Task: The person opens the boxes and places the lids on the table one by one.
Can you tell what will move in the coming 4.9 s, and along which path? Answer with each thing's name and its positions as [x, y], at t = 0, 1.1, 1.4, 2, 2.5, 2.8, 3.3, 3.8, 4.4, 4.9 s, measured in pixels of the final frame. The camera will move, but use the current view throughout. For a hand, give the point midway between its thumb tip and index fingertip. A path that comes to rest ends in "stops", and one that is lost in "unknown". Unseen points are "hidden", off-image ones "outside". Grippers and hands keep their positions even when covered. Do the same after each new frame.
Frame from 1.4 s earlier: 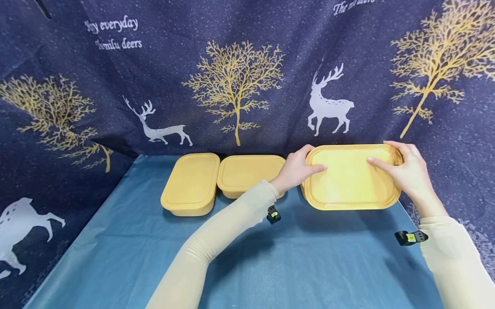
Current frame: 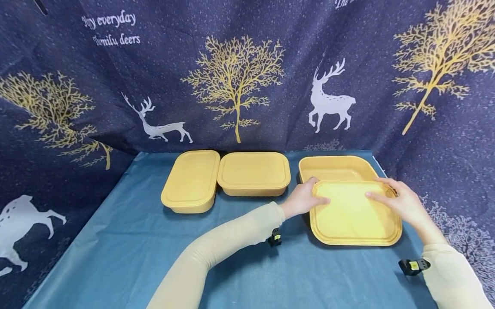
yellow plastic lid: [356, 213] [361, 226] [363, 227] [364, 233] [364, 235] [363, 238] stops
left hand: [326, 191] [327, 205] [327, 206] [327, 212] [327, 216] [325, 220] [326, 218] [328, 216] [302, 193] [255, 164]
right hand: [373, 185] [372, 197] [376, 199] [374, 206] [374, 210] [373, 213] [373, 214] [392, 200] [371, 172] [335, 159]

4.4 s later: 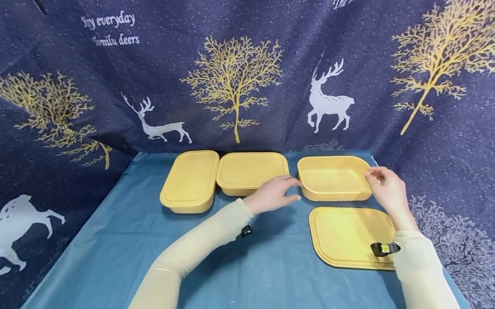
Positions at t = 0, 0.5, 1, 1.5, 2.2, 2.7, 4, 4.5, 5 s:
left hand: [301, 193] [254, 164] [225, 149] [220, 154] [228, 170] [230, 177] [231, 180] [223, 180] [223, 180]
right hand: [370, 172] [333, 159] [304, 153] [292, 157] [277, 169] [274, 177] [273, 180] [265, 179] [265, 179]

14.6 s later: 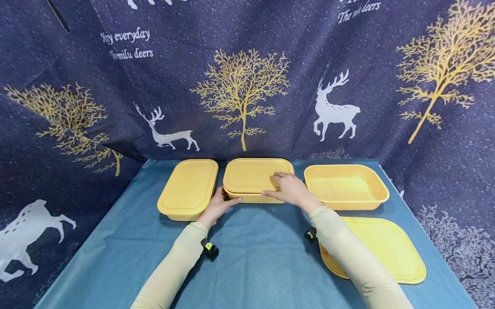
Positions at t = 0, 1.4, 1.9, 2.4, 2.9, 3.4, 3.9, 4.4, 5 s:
left hand: [234, 193] [234, 192] [234, 192] [234, 194] [233, 188] [234, 180] [237, 180] stops

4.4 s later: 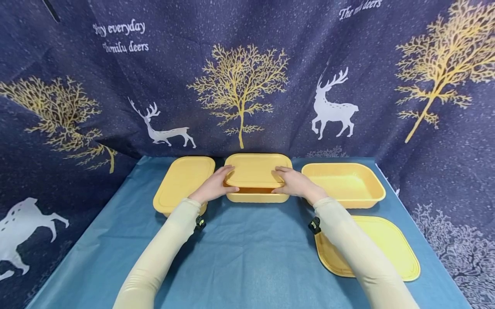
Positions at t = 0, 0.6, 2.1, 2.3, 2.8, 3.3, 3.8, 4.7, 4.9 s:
yellow plastic lid: [258, 170] [258, 168] [257, 164] [257, 163] [257, 161] [258, 160] [257, 158] [258, 153] [258, 153]
left hand: [235, 178] [237, 179] [235, 170] [235, 168] [233, 165] [235, 161] [235, 159] [236, 153] [236, 150]
right hand: [272, 182] [272, 180] [274, 170] [275, 168] [276, 164] [276, 162] [274, 159] [275, 153] [276, 151]

